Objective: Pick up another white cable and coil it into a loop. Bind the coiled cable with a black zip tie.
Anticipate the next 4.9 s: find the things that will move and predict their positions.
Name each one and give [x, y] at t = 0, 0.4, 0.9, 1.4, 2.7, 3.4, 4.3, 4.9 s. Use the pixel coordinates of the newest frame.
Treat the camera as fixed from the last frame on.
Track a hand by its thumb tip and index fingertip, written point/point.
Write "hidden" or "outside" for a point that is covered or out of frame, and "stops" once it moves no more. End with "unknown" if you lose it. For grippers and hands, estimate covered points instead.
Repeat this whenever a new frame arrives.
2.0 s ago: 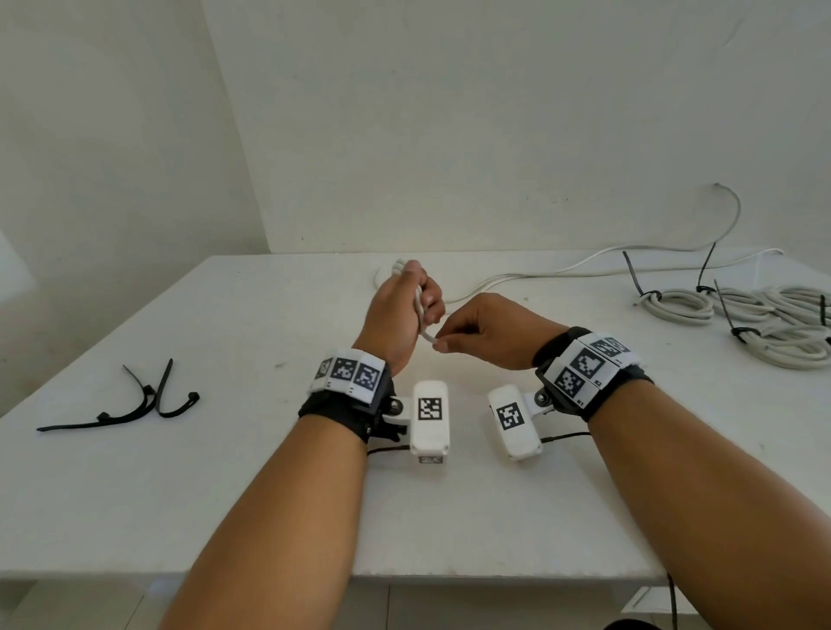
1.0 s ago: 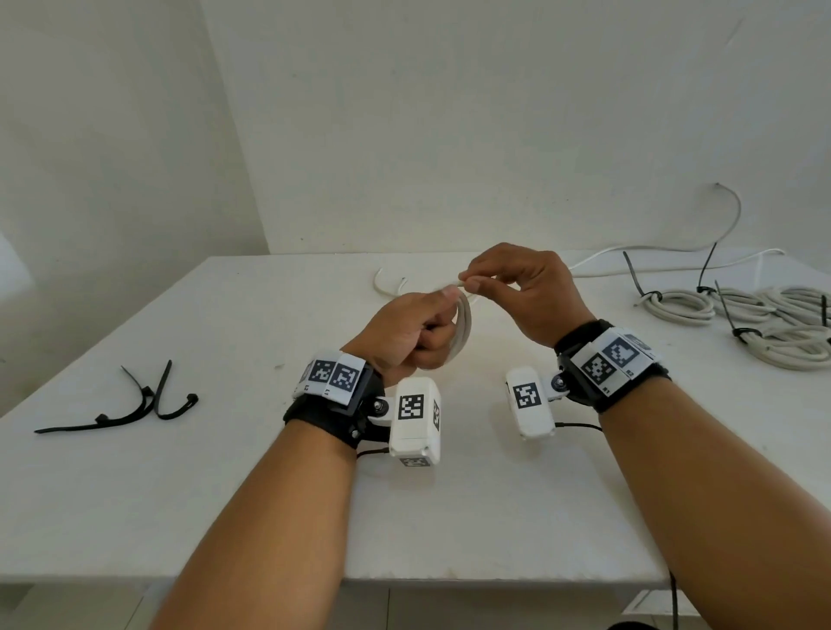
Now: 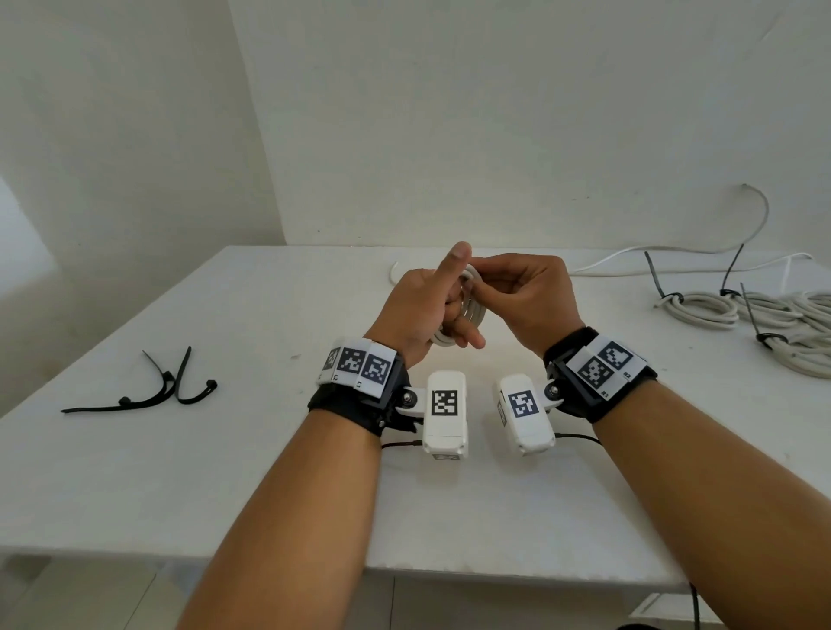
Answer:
white cable: [465, 307] [455, 308] [380, 303] [119, 355] [473, 321] [481, 343] [457, 332] [472, 344]
black zip tie: [179, 387] [179, 387] [179, 387] [199, 391] [514, 288] [466, 318] [446, 303] [473, 298]
left hand: [465, 247]/[441, 309] [439, 243]/[451, 283] [370, 246]/[364, 268] [79, 322]/[64, 354] [467, 280]/[450, 292] [467, 305]/[453, 318] [445, 295]/[452, 300] [464, 296]/[467, 310]
right hand: [469, 283]/[468, 267] [465, 286]/[461, 265] [380, 280]/[370, 261] [205, 376]/[227, 371] [510, 313]/[510, 318] [490, 298]/[497, 293] [467, 325]/[479, 334] [475, 289]/[477, 274]

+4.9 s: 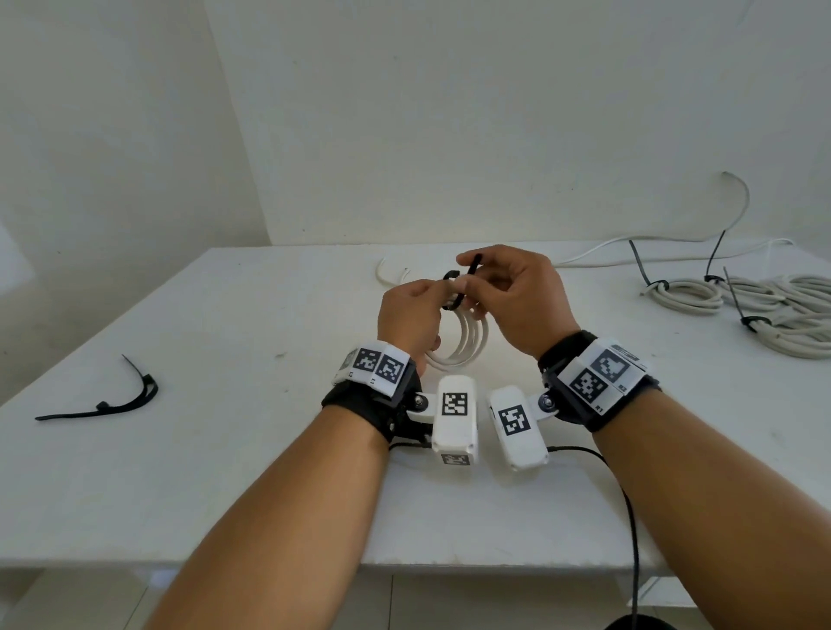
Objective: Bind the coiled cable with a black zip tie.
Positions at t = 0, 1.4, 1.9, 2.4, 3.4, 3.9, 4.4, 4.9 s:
white cable: [458, 335] [452, 333] [449, 337] [447, 341] [456, 341] [468, 350] [469, 345] [487, 345]
black zip tie: [458, 288] [458, 307] [462, 308] [469, 311] [471, 311] [482, 314] [478, 306] [500, 293]
left hand: [449, 287]/[453, 301] [445, 283]/[440, 302] [449, 287]/[440, 302] [455, 295]/[456, 302] [467, 292]/[468, 300] [479, 301]/[479, 313] [472, 288]/[465, 313] [488, 287]/[480, 312]
right hand: [459, 279]/[461, 264] [471, 281]/[464, 289] [471, 282]/[466, 293] [478, 281]/[472, 293] [475, 278]/[468, 292] [489, 284]/[493, 294] [474, 281]/[472, 297] [499, 269]/[509, 269]

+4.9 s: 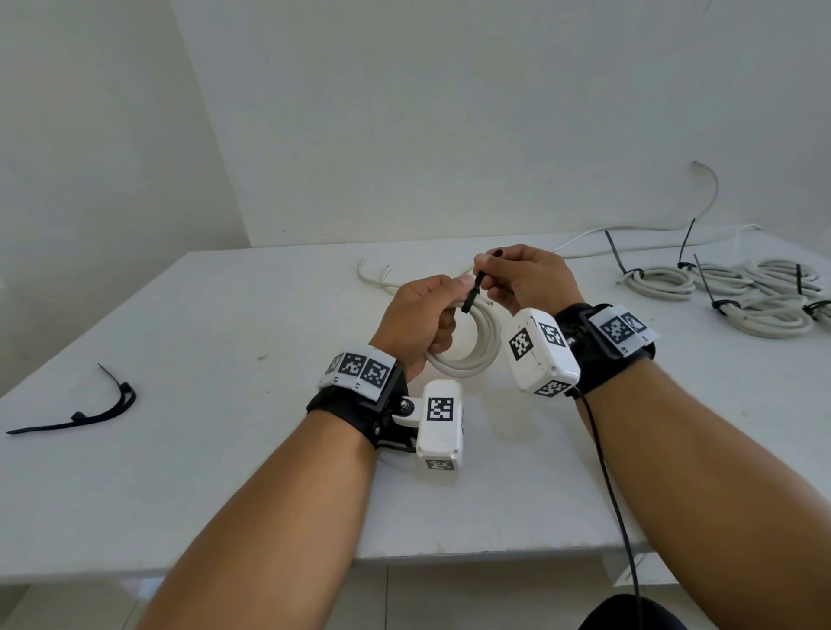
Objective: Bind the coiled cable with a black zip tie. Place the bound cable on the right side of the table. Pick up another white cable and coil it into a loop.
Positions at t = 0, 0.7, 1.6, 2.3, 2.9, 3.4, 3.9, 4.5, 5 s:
white cable: [466, 338] [471, 329] [591, 308] [640, 283] hidden hidden hidden [578, 306] [578, 306]
black zip tie: [476, 286] [481, 268] [562, 258] [644, 258] hidden hidden hidden [543, 278] [543, 278]
white cable: [565, 256] [565, 256] [565, 256] [565, 256] [565, 256] [565, 256] [434, 250] [431, 258] [400, 306]
left hand: [466, 281]/[458, 305] [480, 303]/[466, 306] [457, 326]/[431, 303] [451, 356]/[385, 306] [450, 359]/[385, 308] [448, 364]/[387, 307] [434, 328]/[371, 311] [347, 261]/[337, 286] [317, 226]/[329, 240]
right hand: [476, 262]/[486, 263] [465, 269]/[468, 287] [548, 298]/[566, 294] [643, 322]/[650, 305] [455, 274]/[465, 256] [381, 294]/[387, 284] [399, 238]/[398, 249] [416, 257]/[415, 258] [377, 309]/[383, 317]

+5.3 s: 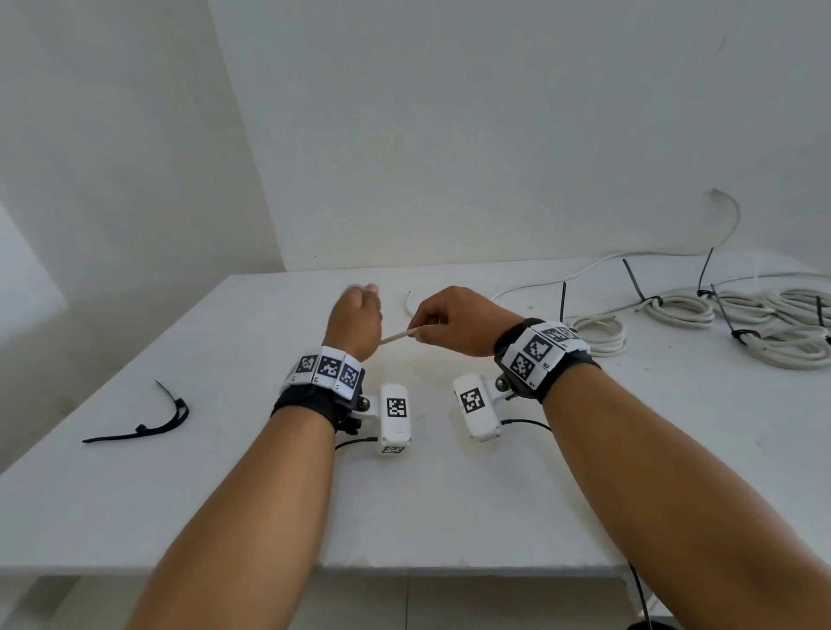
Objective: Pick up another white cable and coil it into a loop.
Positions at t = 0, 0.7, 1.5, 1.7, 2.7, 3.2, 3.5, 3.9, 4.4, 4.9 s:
white cable: [415, 331] [436, 300] [409, 353] [418, 342] [409, 317] [403, 356] [417, 343] [412, 321] [396, 295] [392, 344]
left hand: [368, 285]/[377, 308] [412, 287]/[399, 323] [372, 280]/[377, 304] [391, 305]/[397, 335] [336, 269]/[346, 295] [381, 281]/[381, 310] [420, 325]/[417, 352] [409, 295]/[395, 335] [357, 258]/[366, 305] [385, 293]/[384, 320]
right hand: [417, 329]/[413, 334] [444, 294]/[444, 308] [422, 355]/[419, 360] [422, 341]/[413, 349] [429, 323]/[433, 330] [419, 358]/[411, 363] [421, 342]/[412, 346] [431, 298]/[428, 297] [414, 320]/[428, 352] [413, 342]/[409, 347]

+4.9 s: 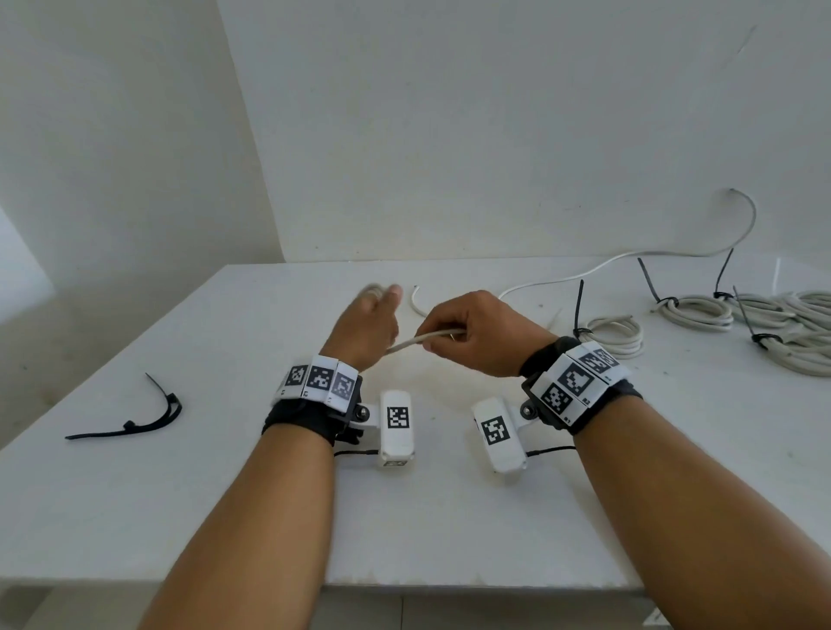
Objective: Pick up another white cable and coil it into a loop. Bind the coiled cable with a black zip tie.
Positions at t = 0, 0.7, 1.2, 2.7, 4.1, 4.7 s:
white cable: [400, 340] [419, 313] [373, 325] [422, 321] [244, 325] [32, 416]
black zip tie: [129, 431] [129, 431] [129, 431] [129, 431] [129, 431] [158, 420]
left hand: [395, 285]/[393, 315] [406, 269]/[397, 321] [301, 255]/[332, 289] [422, 287]/[388, 327] [222, 288]/[198, 303] outside
right hand: [425, 339]/[421, 343] [449, 287]/[437, 291] [425, 338]/[413, 344] [426, 303]/[397, 291] [328, 355]/[320, 364] [138, 436]/[141, 426]

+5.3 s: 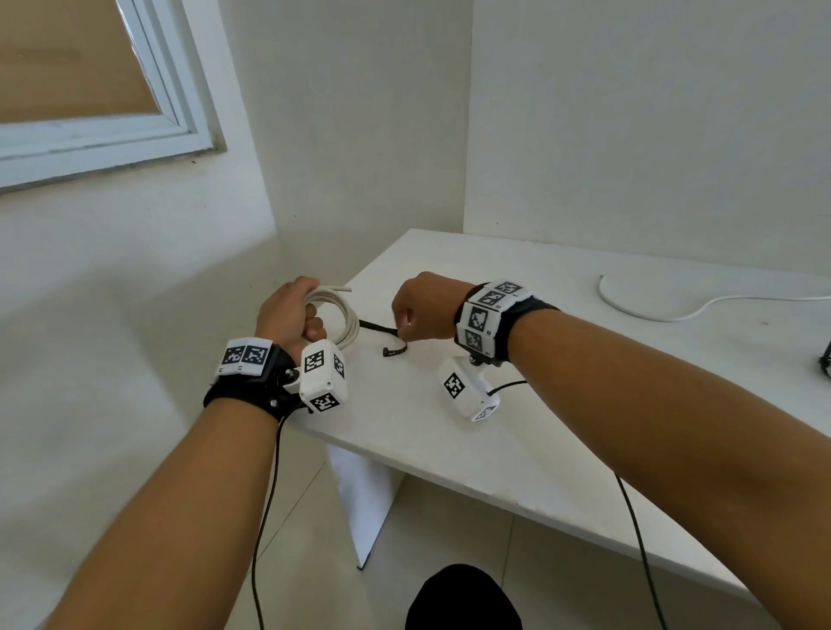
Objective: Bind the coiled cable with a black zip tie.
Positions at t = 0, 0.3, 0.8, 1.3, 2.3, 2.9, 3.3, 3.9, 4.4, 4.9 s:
white cable: [332, 318] [399, 302] [662, 325] [695, 359] [664, 331] [682, 356] [665, 346] [664, 348] [668, 341] [675, 332]
black zip tie: [380, 329] [476, 310] [673, 310] [681, 317] [623, 309] [682, 313] [665, 310] [663, 312] [667, 312] [679, 313]
left hand: [318, 286]/[305, 299] [387, 268]/[369, 280] [659, 280]/[640, 288] [702, 313]/[698, 327] [651, 297]/[657, 313] [706, 309]/[710, 307] [673, 301]/[674, 312] [680, 301]/[681, 307] [692, 299]/[694, 309] [702, 303]/[704, 308]
right hand: [408, 329]/[410, 335] [511, 314]/[509, 325] [705, 298]/[717, 285] [703, 327]/[693, 341] [670, 369]/[658, 333] [724, 298]/[716, 296] [728, 286]/[730, 278] [715, 297]/[700, 301] [717, 301]/[720, 298] [721, 308]/[751, 310]

